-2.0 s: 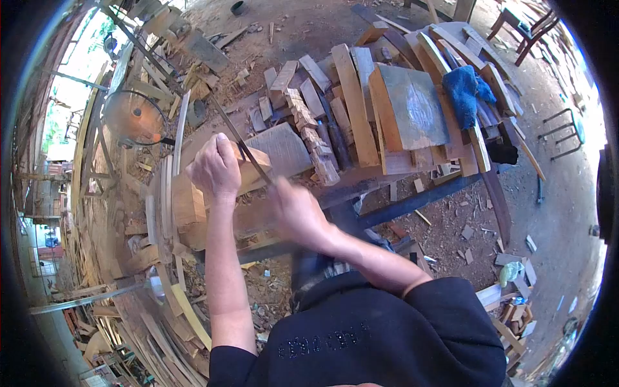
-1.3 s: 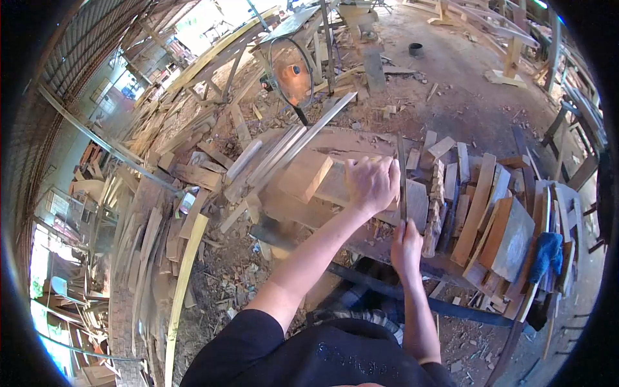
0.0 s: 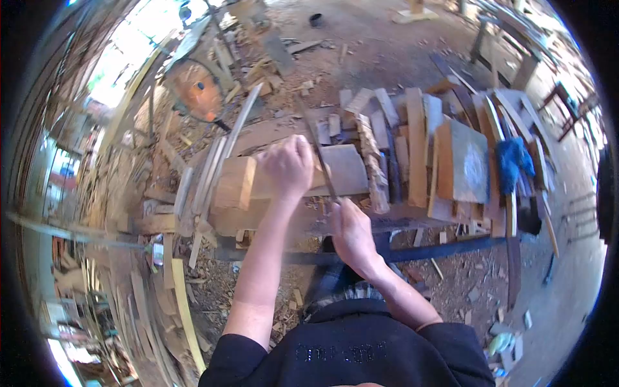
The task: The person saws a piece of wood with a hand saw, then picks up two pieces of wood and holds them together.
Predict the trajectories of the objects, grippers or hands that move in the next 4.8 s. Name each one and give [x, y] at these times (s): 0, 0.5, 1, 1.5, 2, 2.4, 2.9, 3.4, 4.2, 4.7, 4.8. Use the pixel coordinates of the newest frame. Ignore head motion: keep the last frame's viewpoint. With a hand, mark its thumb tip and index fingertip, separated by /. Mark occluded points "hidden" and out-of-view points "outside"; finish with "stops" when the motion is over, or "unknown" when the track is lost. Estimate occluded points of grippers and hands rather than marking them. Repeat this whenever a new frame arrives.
long metal hand file: [320, 157] [317, 137] [329, 169] [333, 167] [323, 158] [326, 161] [334, 171] [320, 155] [327, 160] [332, 179] [333, 169]
orange-brown wood block: [298, 174] [308, 166] stops
right hand: [335, 206]/[338, 212] [332, 185]/[335, 192] [337, 210]/[340, 215] [339, 201]/[342, 209] [337, 204]/[342, 209] [338, 202]/[342, 203] [339, 212]/[342, 213] [336, 201]/[341, 205] [335, 195]/[339, 195] [339, 211]/[342, 209] [339, 205]/[341, 203]

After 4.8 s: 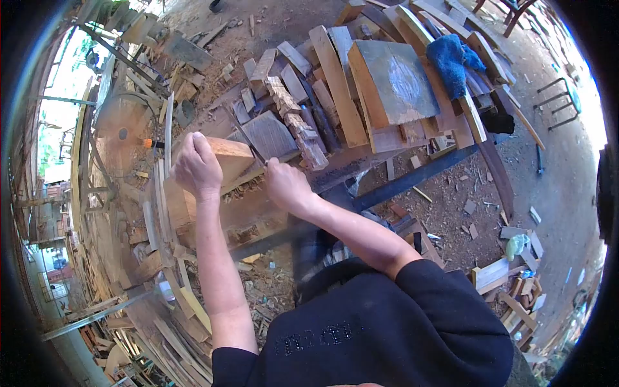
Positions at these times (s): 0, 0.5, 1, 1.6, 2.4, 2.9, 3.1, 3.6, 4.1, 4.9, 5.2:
long metal hand file: [251, 146] [230, 152] [233, 140] [246, 145] [210, 133] [232, 148] [225, 129] [252, 159] [251, 154] [235, 152] [243, 151]
right hand: [273, 179]/[275, 176] [262, 187]/[267, 185] [256, 170]/[263, 167] [269, 181]/[273, 177] [240, 169]/[250, 168] [258, 187]/[265, 184] [255, 172]/[262, 169] [271, 187]/[278, 185] [268, 179]/[277, 179] [262, 188]/[267, 186] [265, 186]/[274, 187]

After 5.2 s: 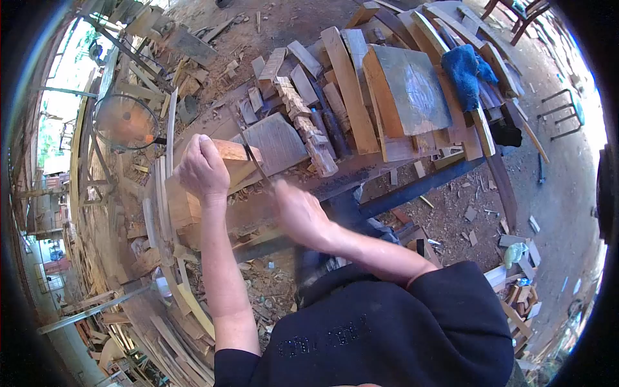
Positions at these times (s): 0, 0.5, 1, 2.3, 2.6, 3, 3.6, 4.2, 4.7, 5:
long metal hand file: [251, 155] [260, 151] [226, 136] [220, 137] [234, 148] [246, 144] [260, 150] [224, 134] [247, 152] [256, 158]
right hand: [274, 193]/[282, 193] [284, 182]/[287, 178] [255, 176]/[261, 174] [252, 177]/[262, 177] [263, 188]/[273, 186] [270, 175]/[273, 174] [279, 186]/[288, 186] [250, 169]/[259, 168] [267, 185]/[274, 183] [281, 194]/[281, 190]

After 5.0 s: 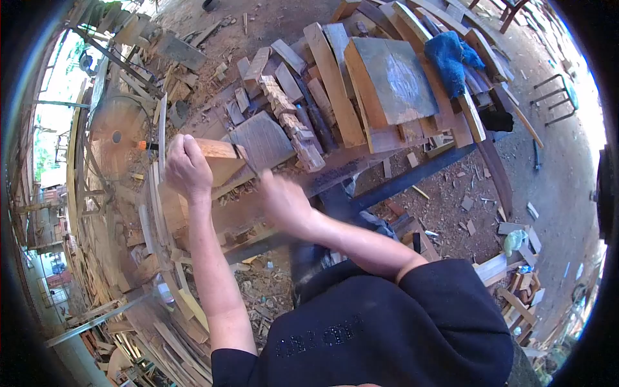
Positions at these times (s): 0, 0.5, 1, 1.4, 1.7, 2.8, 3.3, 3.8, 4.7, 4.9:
long metal hand file: [243, 157] [261, 164] [322, 174] [282, 145] [268, 135] [240, 145] [243, 141] [244, 152] [243, 161] [242, 138]
orange-brown wood block: [215, 160] [215, 170] [222, 190] [202, 166] [214, 164] [217, 151] [220, 148] stops
left hand: [186, 134]/[189, 147] [188, 143]/[194, 150] [240, 194]/[208, 176] [238, 182]/[220, 161] [256, 192]/[222, 164] [227, 130]/[212, 118] [228, 129]/[216, 121] stops
right hand: [269, 191]/[269, 188] [284, 200]/[293, 196] [348, 218]/[352, 216] [316, 195]/[324, 198] [292, 177]/[299, 184] [251, 196]/[260, 200] [251, 187]/[261, 191] [247, 199]/[258, 205] [246, 210]/[256, 215] [244, 186]/[254, 191]

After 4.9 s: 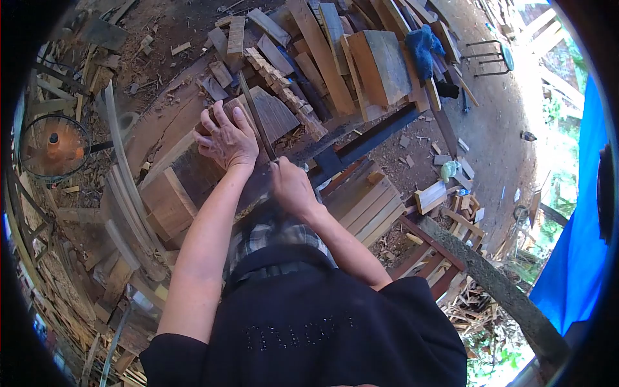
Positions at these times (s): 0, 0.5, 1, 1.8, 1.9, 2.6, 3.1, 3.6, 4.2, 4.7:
long metal hand file: [256, 119] [266, 139] [257, 122] [260, 126] [269, 144] [267, 138] [260, 121] [269, 138] [260, 115] [269, 139]
orange-brown wood block: [230, 128] [230, 127] [231, 129] [235, 133] [235, 132] [234, 136] stops
right hand: [273, 166]/[279, 168] [287, 184]/[293, 187] [279, 168]/[285, 172] [280, 170]/[285, 173] [288, 184]/[293, 188] [289, 183]/[293, 188] [278, 165]/[282, 170] [288, 181]/[290, 184] [279, 163]/[280, 168] [287, 182]/[289, 187]

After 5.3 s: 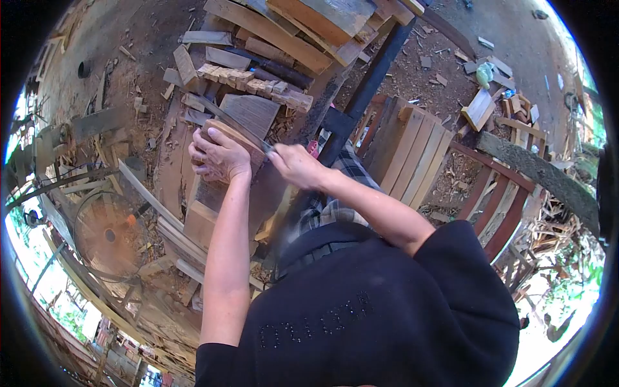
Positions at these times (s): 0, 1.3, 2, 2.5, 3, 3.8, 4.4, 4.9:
long metal hand file: [236, 126] [241, 134] [240, 136] [216, 120] [249, 140] [245, 135] [258, 141] [239, 128]
right hand: [271, 155]/[279, 159] [278, 164]/[289, 167] [272, 165]/[283, 169] [252, 148]/[265, 151] [282, 168]/[293, 173] [283, 168]/[291, 169] [293, 170]/[301, 173] [278, 158]/[288, 161]

